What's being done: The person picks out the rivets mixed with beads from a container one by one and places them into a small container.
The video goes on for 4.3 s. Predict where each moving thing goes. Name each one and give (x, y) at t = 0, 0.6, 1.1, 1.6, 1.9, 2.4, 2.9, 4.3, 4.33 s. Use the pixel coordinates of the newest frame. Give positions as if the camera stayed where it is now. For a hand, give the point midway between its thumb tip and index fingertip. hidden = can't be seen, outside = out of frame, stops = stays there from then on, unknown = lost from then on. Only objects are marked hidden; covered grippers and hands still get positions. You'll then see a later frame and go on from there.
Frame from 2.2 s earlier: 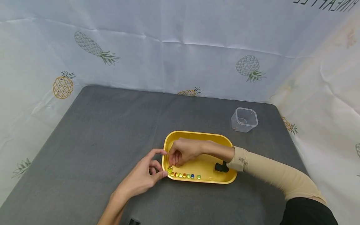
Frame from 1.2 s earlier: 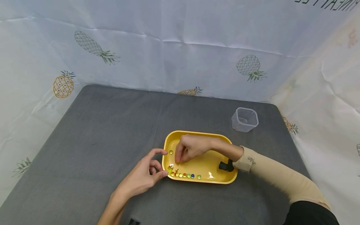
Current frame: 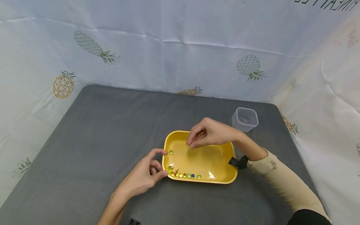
small metal rivet: (189, 146) (202, 136) (216, 130) (228, 123) (235, 120) (244, 114) (246, 114) (242, 117) (242, 117)
right hand: (190, 149) (204, 139) (219, 133) (233, 127) (240, 122) (248, 116) (249, 115) (245, 118) (245, 118)

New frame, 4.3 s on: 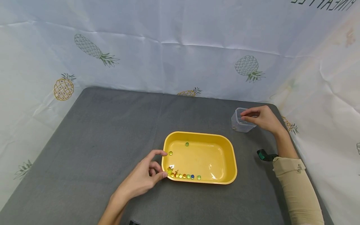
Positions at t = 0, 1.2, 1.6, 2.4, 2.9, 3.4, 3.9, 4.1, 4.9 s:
right hand: (244, 118) (243, 117) (240, 117) (222, 123) (206, 131) (194, 140) (183, 147) (180, 151) (176, 166)

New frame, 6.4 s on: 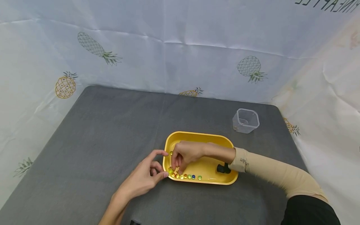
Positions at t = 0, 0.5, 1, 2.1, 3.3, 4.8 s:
small metal rivet: (177, 172) (177, 171) (176, 171) (182, 156) (216, 127) (241, 115)
right hand: (176, 175) (176, 175) (176, 174) (182, 158) (219, 130) (244, 117)

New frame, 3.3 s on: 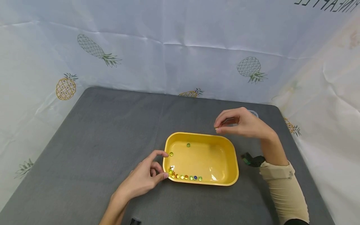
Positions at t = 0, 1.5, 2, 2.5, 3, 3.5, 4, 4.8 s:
small metal rivet: (215, 128) (241, 115) (243, 114) (246, 115) (245, 115) hidden hidden hidden
right hand: (219, 131) (244, 118) (246, 117) (249, 116) (248, 117) (246, 117) (240, 115) (216, 124)

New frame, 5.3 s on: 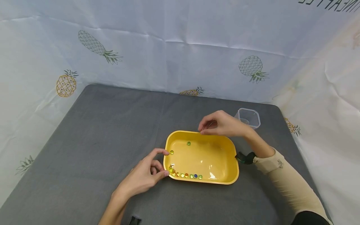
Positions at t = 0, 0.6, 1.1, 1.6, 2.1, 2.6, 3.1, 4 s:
small metal rivet: (172, 166) (172, 166) (172, 166) (172, 166) (172, 166) (173, 167) (173, 168) (179, 156)
right hand: (201, 134) (181, 152) (174, 160) (172, 165) (172, 168) (172, 172) (172, 171) (177, 158)

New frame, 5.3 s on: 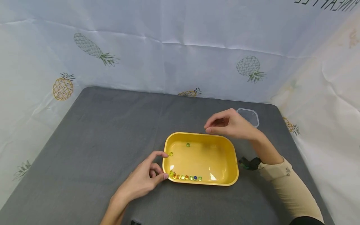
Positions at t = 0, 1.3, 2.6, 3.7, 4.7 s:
small metal rivet: (205, 129) (236, 115) (244, 114) stops
right hand: (208, 133) (240, 117) (247, 115) stops

